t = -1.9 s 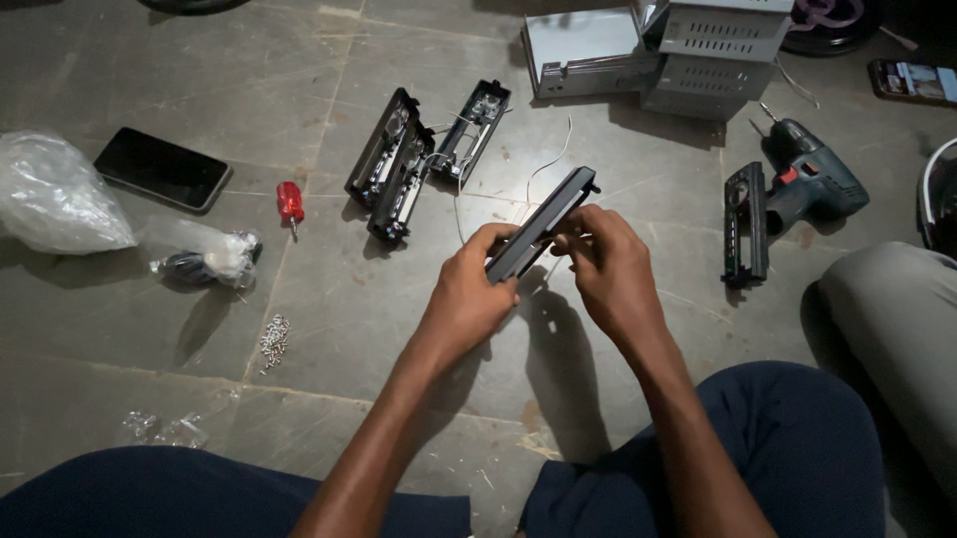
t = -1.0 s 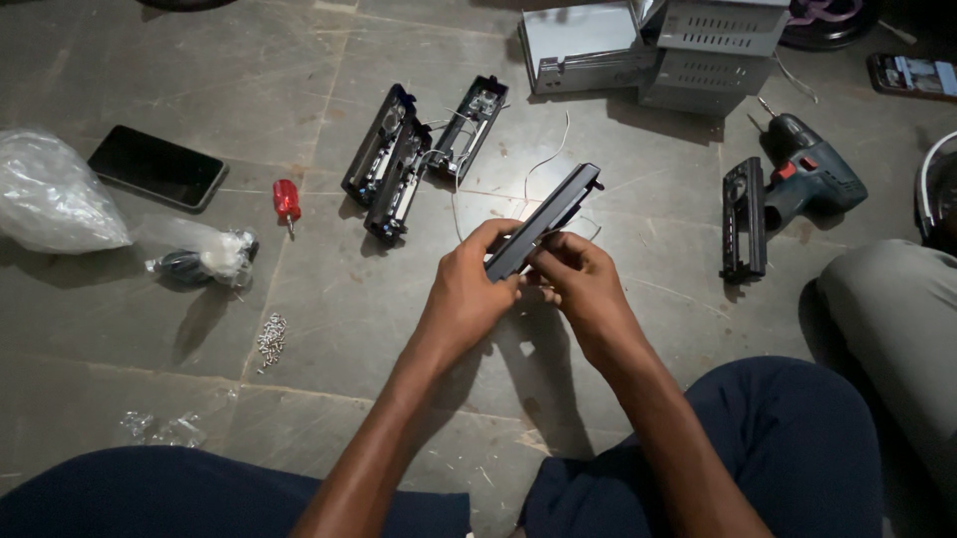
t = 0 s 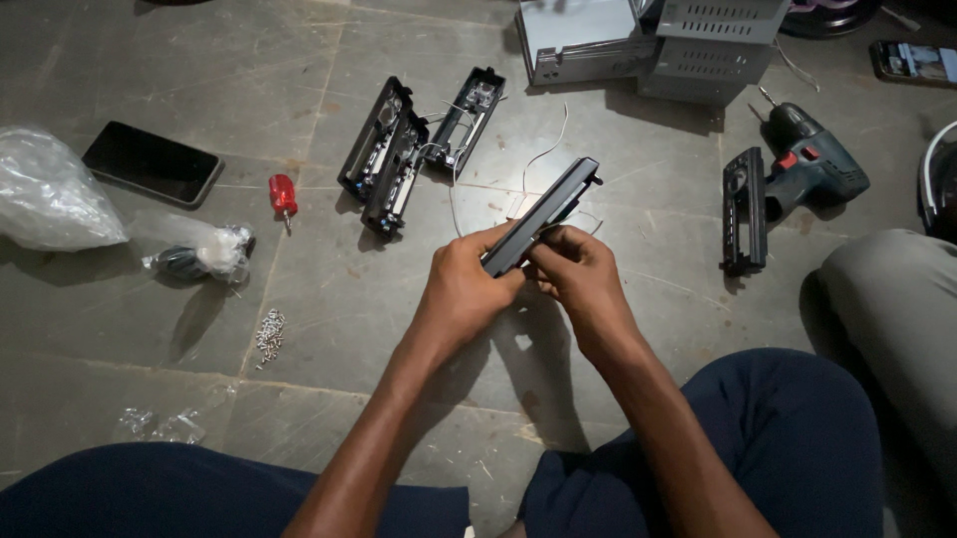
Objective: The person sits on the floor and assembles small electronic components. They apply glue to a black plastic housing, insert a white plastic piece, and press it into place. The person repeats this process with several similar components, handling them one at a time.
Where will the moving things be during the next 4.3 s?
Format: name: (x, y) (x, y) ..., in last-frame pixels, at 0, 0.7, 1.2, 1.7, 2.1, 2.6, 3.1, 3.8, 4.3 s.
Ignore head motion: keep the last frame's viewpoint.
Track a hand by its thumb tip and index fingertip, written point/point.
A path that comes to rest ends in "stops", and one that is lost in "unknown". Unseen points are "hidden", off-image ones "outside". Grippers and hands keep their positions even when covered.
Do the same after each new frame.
black plastic faceplate housing: (543, 217) (548, 221) (533, 208) (548, 216) (545, 217) (546, 214) (522, 203) (522, 220) (508, 219)
left hand: (515, 268)/(521, 216) (518, 271)/(528, 221) (509, 265)/(511, 218) (516, 266)/(521, 216) (517, 265)/(513, 223) (523, 270)/(515, 223) (501, 227)/(516, 241) (406, 169)/(484, 218) (373, 165)/(473, 224)
right hand: (533, 246)/(528, 250) (555, 230)/(542, 240) (553, 228)/(563, 234) (533, 253)/(523, 241) (529, 251)/(521, 239) (529, 252)/(520, 238) (542, 226)/(529, 232) (530, 241)/(522, 236) (519, 241)/(511, 240)

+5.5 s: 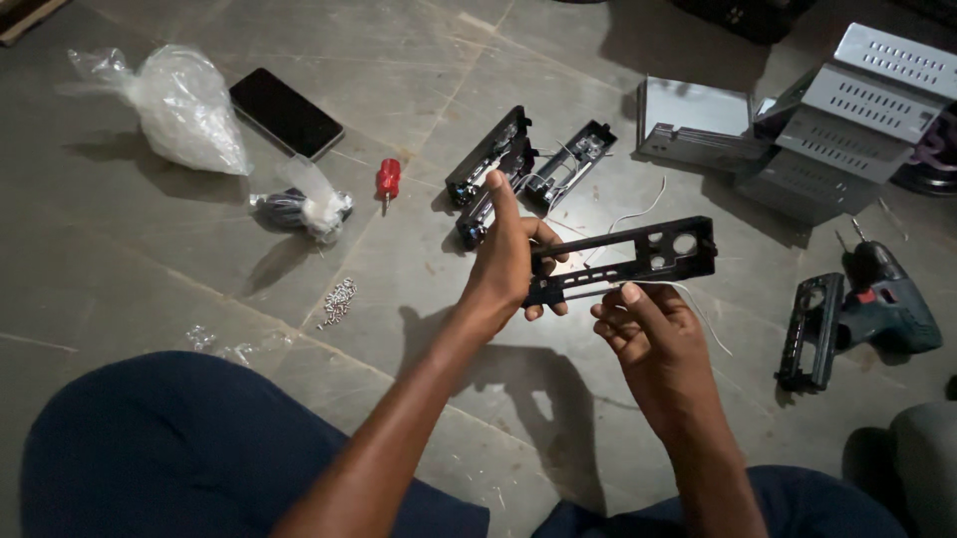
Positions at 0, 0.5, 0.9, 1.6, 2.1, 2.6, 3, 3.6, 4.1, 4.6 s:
black plastic faceplate housing: (618, 262) (620, 261) (629, 269) (643, 285) (644, 288) (649, 282) (619, 248) (587, 250) (541, 224) (548, 259)
left hand: (490, 176)/(559, 260) (494, 173)/(561, 253) (529, 184)/(570, 265) (574, 209)/(581, 279) (579, 211)/(584, 281) (587, 220)/(579, 269) (564, 223)/(586, 286) (538, 238)/(565, 292) (530, 232)/(524, 289) (537, 247)/(514, 295)
right hand: (633, 289)/(626, 290) (629, 290)/(625, 284) (610, 297)/(607, 288) (608, 304)/(594, 299) (615, 298)/(591, 297) (609, 300)/(598, 293) (632, 288)/(630, 262) (619, 292)/(620, 253) (622, 298)/(617, 286) (651, 312)/(665, 296)

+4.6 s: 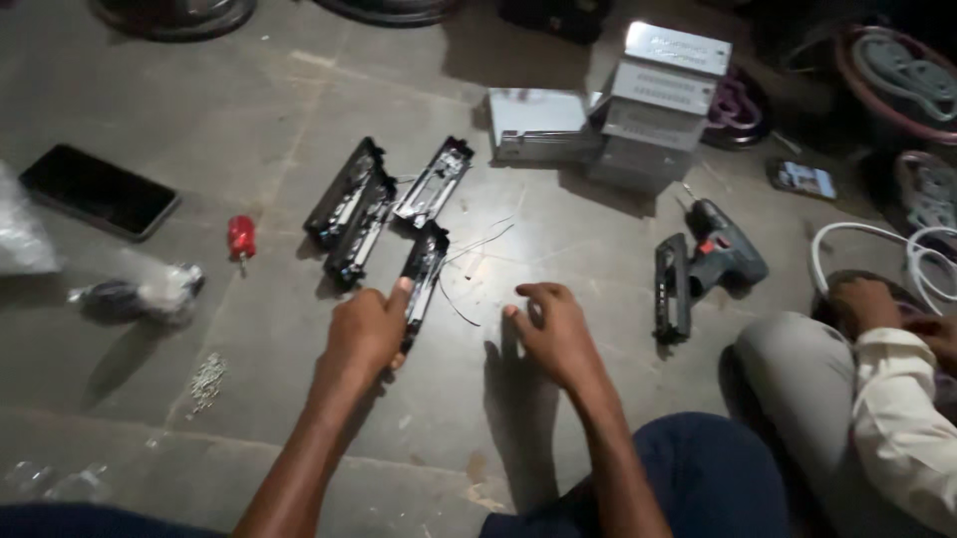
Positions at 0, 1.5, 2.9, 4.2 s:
black plastic faceplate housing: (420, 284) (440, 262) stops
black plastic faceplate housing: (671, 288) (423, 269) (409, 292) (478, 343)
small white plastic piece with wires: (473, 266) hidden (486, 309) (514, 358)
left hand: (406, 276)/(397, 327) (411, 247)/(430, 260) (402, 261)/(427, 282) (474, 334)/(479, 338)
right hand: (530, 309)/(541, 290) (437, 352)/(447, 324) (499, 316)/(504, 312) (515, 358)/(514, 344)

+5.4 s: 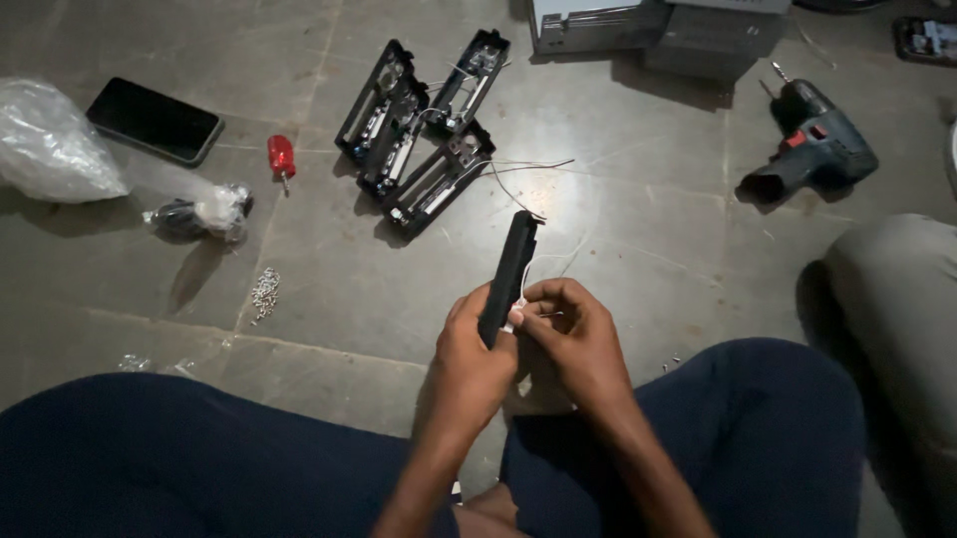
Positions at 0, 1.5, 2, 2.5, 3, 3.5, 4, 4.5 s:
black plastic faceplate housing: (508, 278) (514, 284) (497, 288) (495, 295) (498, 294) (501, 294) (505, 300) (509, 297)
small white plastic piece with wires: (516, 314) (515, 321) (501, 324) stops
left hand: (510, 320)/(508, 292) (510, 317)/(506, 312) (500, 323)/(493, 315) (500, 329)/(494, 325) (501, 329)/(493, 326) (498, 334)/(493, 323) stops
right hand: (515, 318)/(525, 300) (517, 323)/(523, 308) (513, 325)/(515, 308) (507, 329)/(514, 314) stops

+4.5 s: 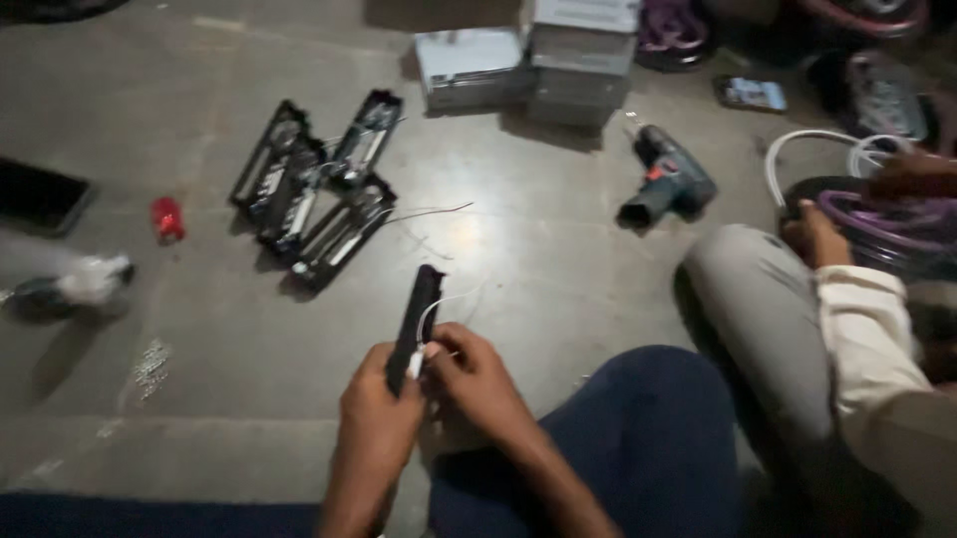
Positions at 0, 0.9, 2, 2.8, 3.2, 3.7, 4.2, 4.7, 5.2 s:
black plastic faceplate housing: (416, 329) (414, 329) (402, 317) (364, 296) (369, 296) (388, 296) (393, 295) stops
small white plastic piece with wires: (414, 363) (416, 360) (425, 360) (402, 397) (403, 399) (406, 397) stops
small white glue bottle: hidden hidden (600, 280) (490, 297) (465, 328) stops
left hand: (419, 358)/(407, 351) (407, 365)/(404, 356) (409, 360)/(389, 337) (342, 324)/(364, 314) (338, 328)/(358, 307) (355, 332)/(371, 309) (362, 332)/(374, 310) stops
right hand: (423, 350)/(420, 348) (432, 348)/(424, 346) (577, 290)/(629, 276) (489, 315)/(493, 280) (452, 348)/(453, 311) (447, 351)/(445, 315) (455, 350)/(445, 316) stops

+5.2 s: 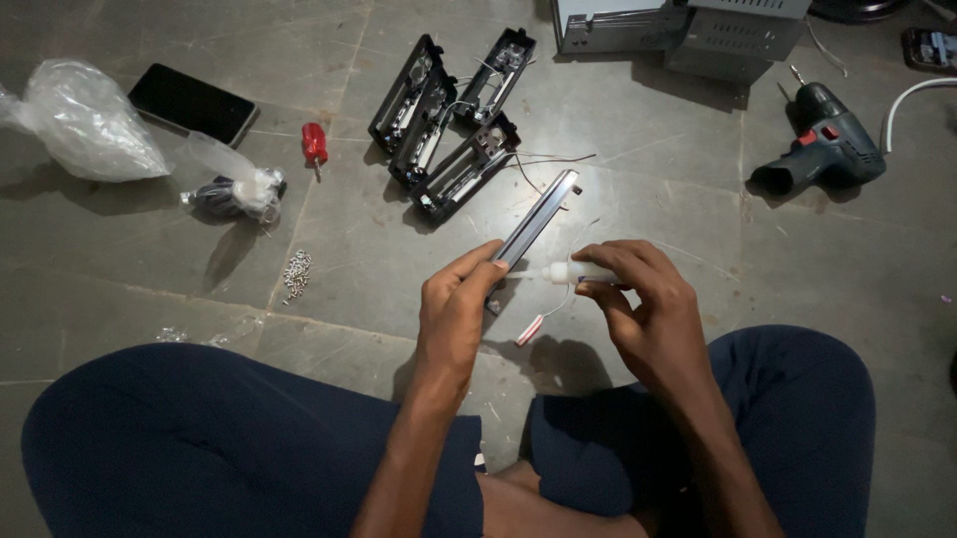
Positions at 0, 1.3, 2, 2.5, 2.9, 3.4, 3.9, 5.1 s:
small white glue bottle: (591, 272) (588, 271) (599, 266) (608, 263) (615, 260) (610, 266) (615, 262) (624, 255)
right hand: (588, 290)/(578, 255) (587, 289)/(577, 252) (591, 281)/(588, 248) (601, 277)/(602, 243) (607, 273)/(609, 240) (607, 281)/(600, 246) (614, 279)/(605, 243) (621, 270)/(619, 237)

